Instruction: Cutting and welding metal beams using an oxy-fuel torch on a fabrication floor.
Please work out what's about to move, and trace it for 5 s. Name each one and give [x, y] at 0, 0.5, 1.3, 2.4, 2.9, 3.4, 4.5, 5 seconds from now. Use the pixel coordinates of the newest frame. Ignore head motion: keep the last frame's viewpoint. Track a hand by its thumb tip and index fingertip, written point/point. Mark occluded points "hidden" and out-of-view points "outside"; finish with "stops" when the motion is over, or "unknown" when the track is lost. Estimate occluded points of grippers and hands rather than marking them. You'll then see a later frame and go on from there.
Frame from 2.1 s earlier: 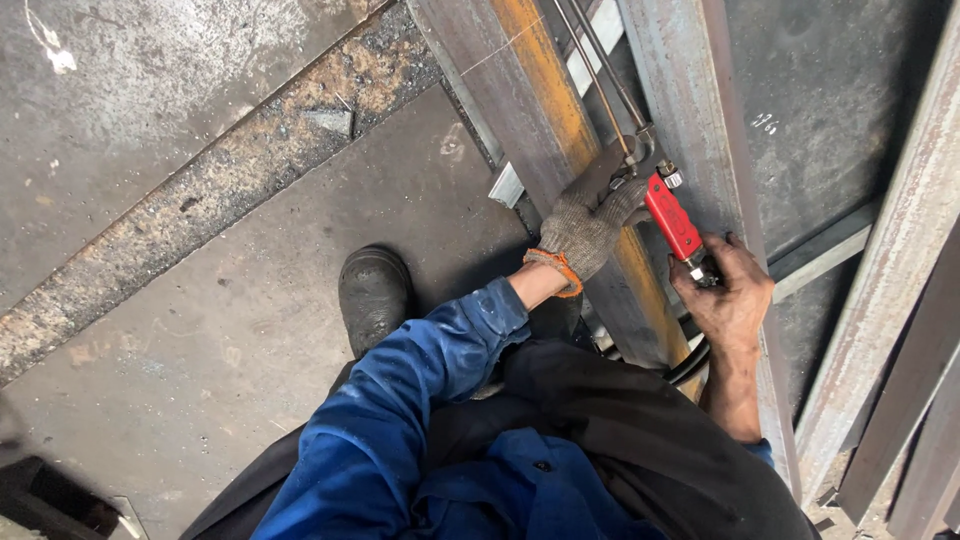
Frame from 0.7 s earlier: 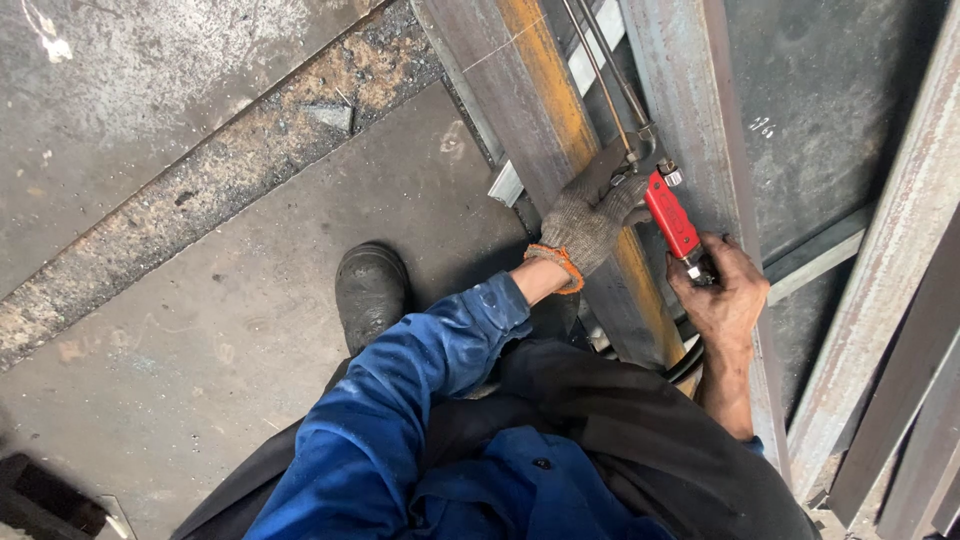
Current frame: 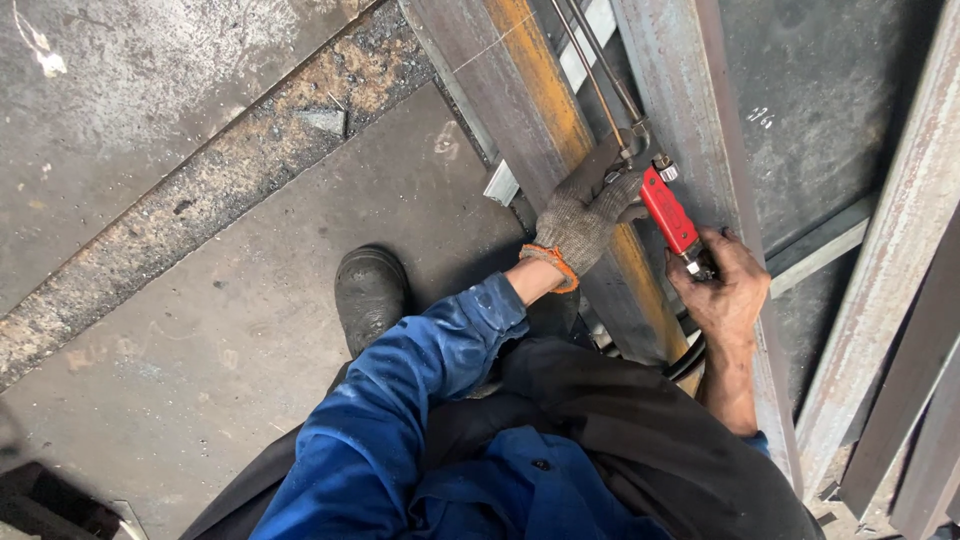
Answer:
left hand: [515, 219]/[515, 188] [518, 221]/[517, 190] [517, 221]/[519, 190] [627, 178]/[622, 142] [626, 177]/[623, 143] [628, 180]/[627, 149] stops

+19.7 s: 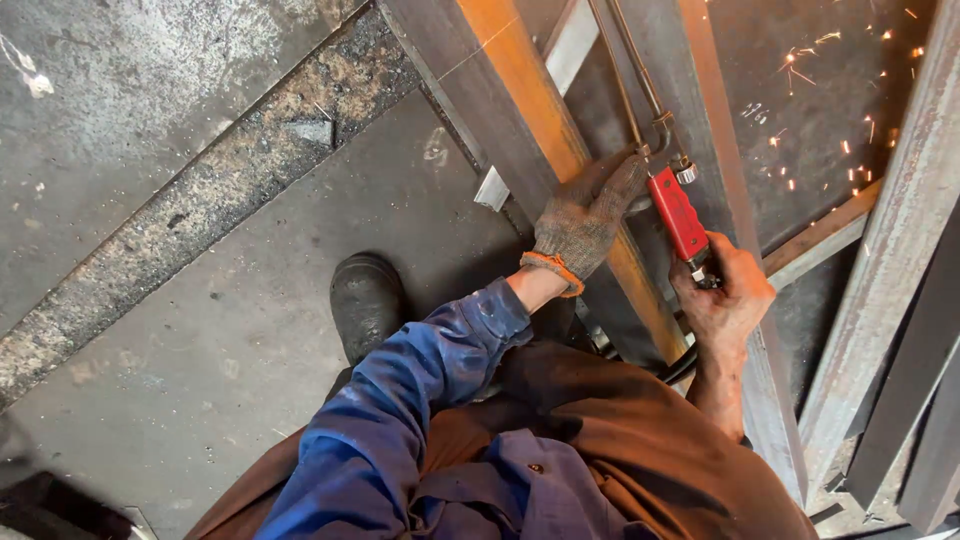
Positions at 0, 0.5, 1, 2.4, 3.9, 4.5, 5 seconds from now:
oxy-fuel cutting torch with red handle: [667, 192] [668, 194] [673, 196] [845, 248] [738, 261] [718, 272] [693, 289]
long grey steel angle beam: [701, 143] [701, 143] [701, 143] [701, 143] hidden [759, 235] [701, 237]
left hand: [630, 170]/[645, 150] [637, 170]/[648, 154] [638, 178]/[649, 156] [611, 243]/[588, 210] [733, 317]/[745, 273] [709, 280]/[721, 247] [676, 254]/[692, 218]
right hand: [682, 255]/[707, 233] [681, 255]/[708, 232] [685, 261]/[712, 239] [742, 308]/[737, 287] unknown

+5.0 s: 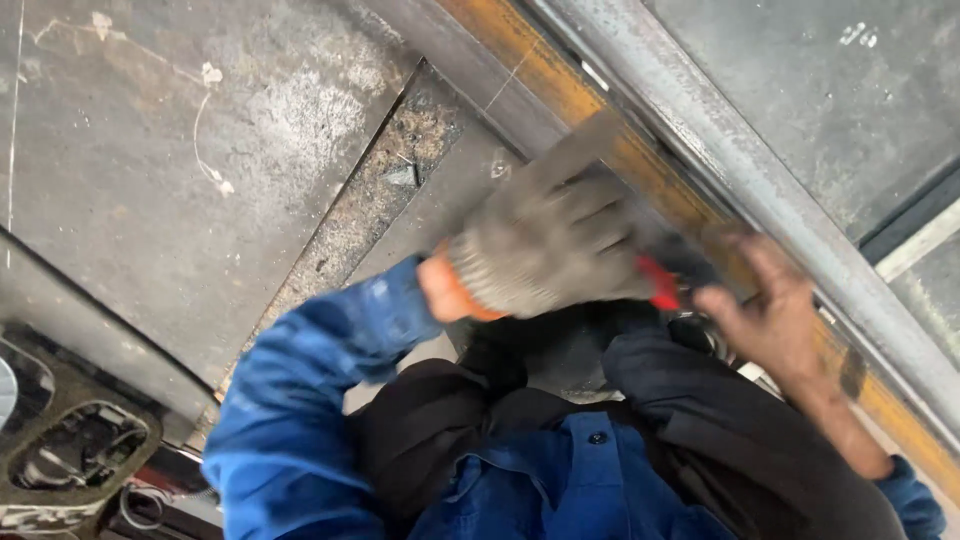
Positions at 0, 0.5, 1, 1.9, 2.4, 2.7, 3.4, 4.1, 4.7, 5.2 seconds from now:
oxy-fuel cutting torch with red handle: [630, 258] [714, 213] [728, 203] [730, 206] [733, 209] [730, 211] [715, 213] [713, 215] stops
left hand: [611, 224]/[610, 186] [702, 208]/[705, 159] [654, 224]/[665, 188] [607, 247]/[623, 218] [616, 250]/[634, 216] [629, 246]/[649, 206] [710, 226]/[754, 147] [716, 228]/[761, 149] [708, 233]/[752, 159] [711, 225]/[734, 172]
right hand: [689, 286]/[722, 231] [711, 267]/[727, 229] [726, 272]/[730, 230] [725, 273]/[722, 236] [728, 277]/[724, 238] [726, 277]/[725, 235] [726, 278]/[722, 239] [723, 280]/[719, 241] stops

